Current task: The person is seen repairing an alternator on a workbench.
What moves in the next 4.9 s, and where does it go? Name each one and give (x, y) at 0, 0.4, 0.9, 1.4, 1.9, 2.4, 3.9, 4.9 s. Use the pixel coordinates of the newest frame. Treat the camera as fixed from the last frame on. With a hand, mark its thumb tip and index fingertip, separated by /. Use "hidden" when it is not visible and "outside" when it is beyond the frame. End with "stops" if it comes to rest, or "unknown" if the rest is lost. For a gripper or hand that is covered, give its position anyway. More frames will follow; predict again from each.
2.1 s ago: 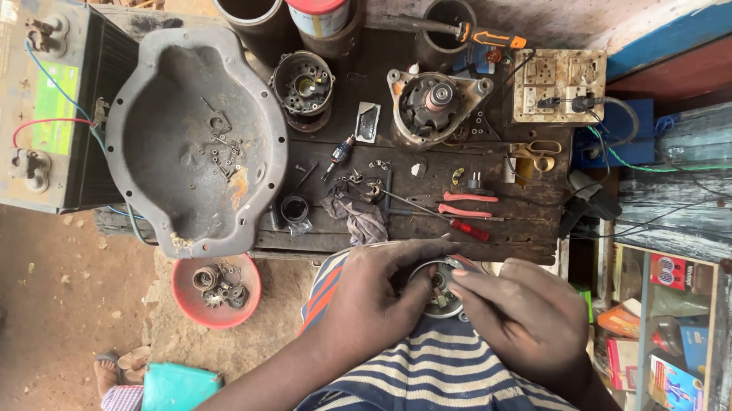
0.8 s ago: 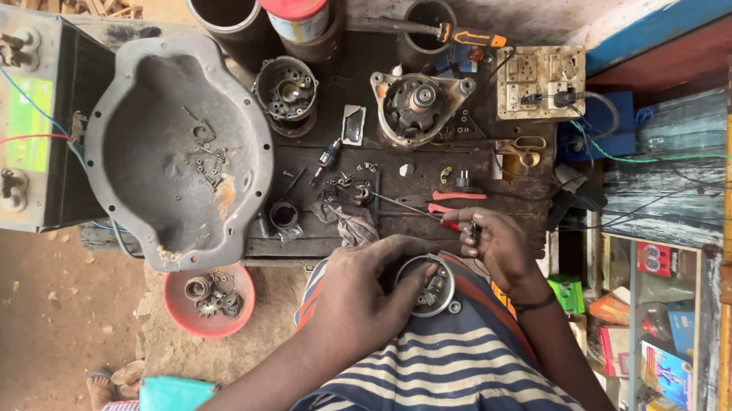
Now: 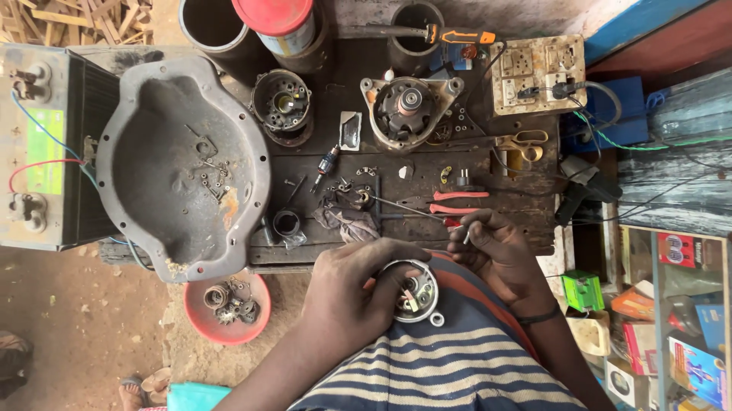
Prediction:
round metal end cover with brush holder: (409, 291) (405, 299) (408, 302) (404, 330) (397, 314) (400, 301) (423, 292) (429, 297)
silver terminal bolt: (468, 235) (466, 228) (466, 233) (462, 240) (471, 245) (420, 291) (436, 277) (441, 251)
left hand: (408, 271)/(417, 255) (406, 280)/(416, 262) (412, 286)/(416, 267) (400, 333)/(399, 315) (392, 302)/(394, 285) (377, 252)/(387, 249) (421, 289)/(434, 255) (429, 283)/(416, 252)
right hand: (476, 225)/(462, 222) (482, 222)/(463, 216) (485, 225)/(471, 224) (476, 242)/(469, 239) (489, 250)/(483, 242) (440, 304)/(436, 294) (446, 289)/(454, 272) (446, 234)/(440, 240)

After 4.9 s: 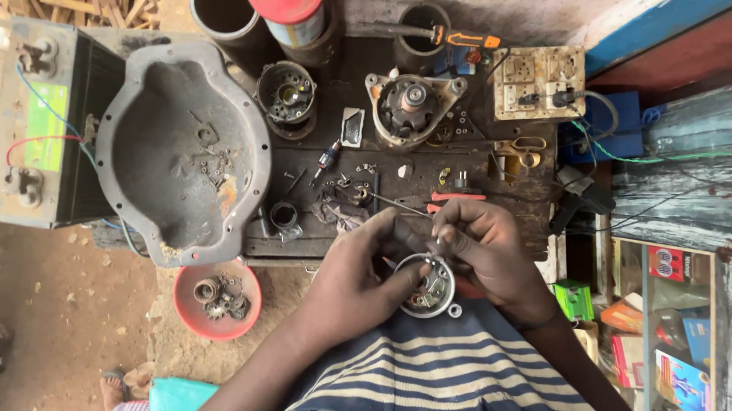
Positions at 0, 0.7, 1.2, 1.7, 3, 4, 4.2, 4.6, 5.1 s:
round metal end cover with brush holder: (424, 287) (401, 293) (391, 291) (400, 260) (420, 317) (415, 322) (412, 322) (411, 323) (415, 316)
silver terminal bolt: (438, 245) (427, 261) (421, 268) (428, 241) (460, 299) (452, 299) (449, 298) (452, 300) (453, 284)
left hand: (425, 273)/(414, 242) (403, 267)/(404, 256) (396, 271)/(401, 258) (387, 237)/(409, 227) (416, 297)/(435, 287) (406, 299)/(424, 291) (402, 297)/(423, 291) (407, 300)/(427, 289) (405, 282)/(420, 274)
right hand: (444, 229)/(438, 235) (445, 210)/(441, 215) (446, 164)/(442, 158) (456, 125)/(457, 119) (487, 300)/(482, 292) (480, 300)/(474, 287) (479, 302)/(472, 287) (471, 303)/(468, 288) (462, 314)/(457, 278)

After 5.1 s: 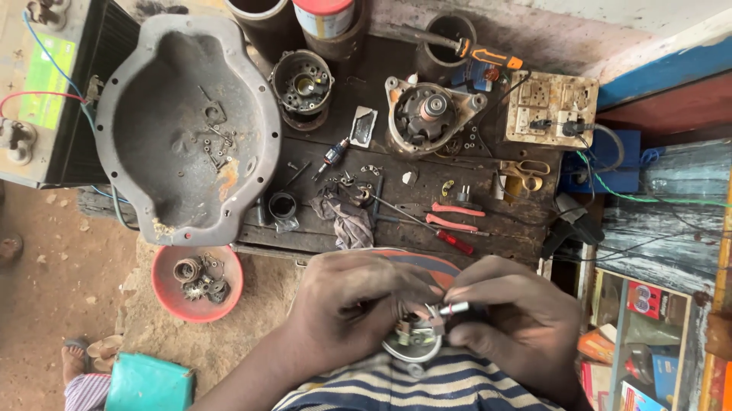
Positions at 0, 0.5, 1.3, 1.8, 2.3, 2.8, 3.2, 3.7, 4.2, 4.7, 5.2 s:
round metal end cover with brush holder: (413, 336) (453, 358) (465, 378) (465, 385) (457, 385) (462, 403) (464, 399) (437, 347) (489, 356) (515, 360) (540, 303)
silver terminal bolt: (454, 308) (487, 314) (498, 335) (503, 342) (491, 342) (501, 380) (502, 370) (453, 301) (504, 319) (508, 317) (547, 265)
left hand: (406, 300)/(424, 296) (460, 302)/(476, 304) (453, 317)/(477, 335) (459, 334)/(487, 339) (431, 332)/(477, 349) (467, 355)/(478, 362) (461, 348)/(493, 371) (426, 307)/(444, 298) (486, 328)/(483, 322) (507, 334)/(492, 326) (544, 282)/(529, 273)
right hand: (459, 338)/(458, 301) (485, 350)/(490, 324) (485, 366)/(519, 342) (465, 367)/(516, 337) (468, 378)/(506, 348) (477, 397)/(511, 353) (494, 389)/(510, 353) (464, 250)/(456, 214) (476, 171)/(475, 160) (425, 155)/(432, 120) (436, 155)/(442, 125)

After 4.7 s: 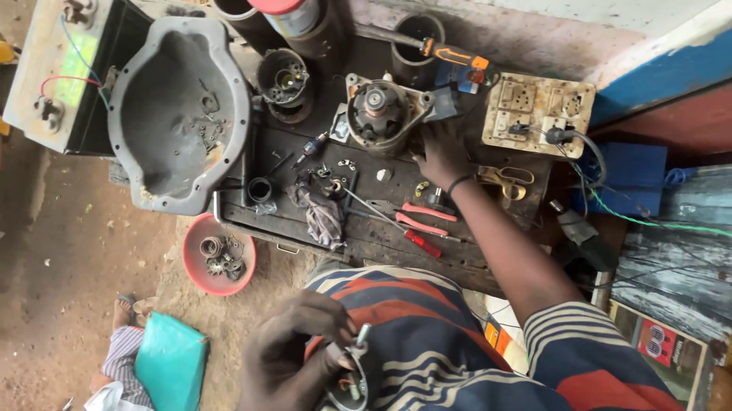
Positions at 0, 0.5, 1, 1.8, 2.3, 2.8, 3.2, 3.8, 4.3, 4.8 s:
round metal end cover with brush holder: (352, 379) (392, 325) (382, 297) (299, 298) (278, 305) (292, 314) (289, 313) (296, 311) (308, 310) (308, 294)
silver terminal bolt: (363, 335) (415, 286) (412, 267) (331, 275) (307, 282) (330, 302) (333, 301) (337, 297) (343, 294) (348, 272)
small white insulating bushing: hidden hidden hidden (455, 150) (473, 185) (362, 300) (350, 302) (341, 303) (339, 302) (343, 277)
left hand: (353, 351)/(342, 340) (404, 304)/(392, 292) (399, 283)/(389, 268) (310, 290)/(313, 269) (288, 296)/(290, 277) (309, 310)/(311, 293) (307, 313)/(312, 290) (316, 309)/(323, 284) (330, 307)/(323, 285) (323, 282)/(325, 261)
right hand: (413, 159)/(421, 124) (424, 160)/(430, 129) (449, 141)/(451, 139) (456, 150)/(459, 147) (476, 190)/(476, 182) (360, 310)/(362, 285) (350, 317)/(348, 290) (347, 311)/(342, 292) (341, 300)/(345, 293) (346, 284)/(347, 268)

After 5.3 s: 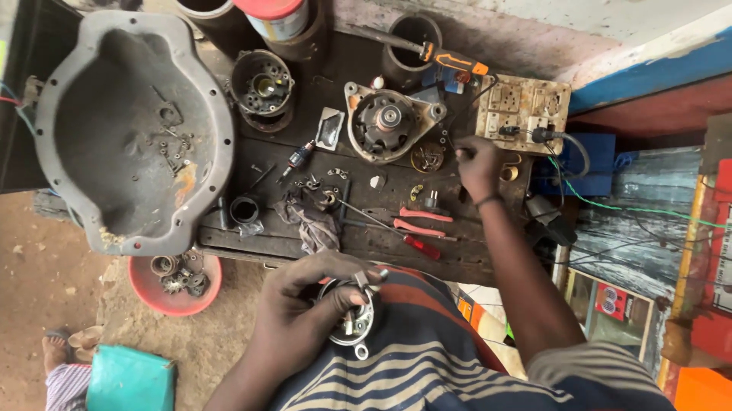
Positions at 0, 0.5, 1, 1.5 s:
round metal end cover with brush holder: (347, 313) (349, 302) (353, 310) (360, 322)
silver terminal bolt: (380, 275) (385, 269) (390, 279) (395, 296)
small white insulating bushing: (372, 287) (378, 278) (382, 287) (387, 304)
left hand: (365, 295)/(368, 281) (366, 287)/(367, 276) (370, 297)/(372, 286) (376, 310)/(376, 298)
right hand: (455, 151)/(454, 144) (452, 157)/(452, 150) (450, 155)/(455, 149) (459, 160)/(462, 156)

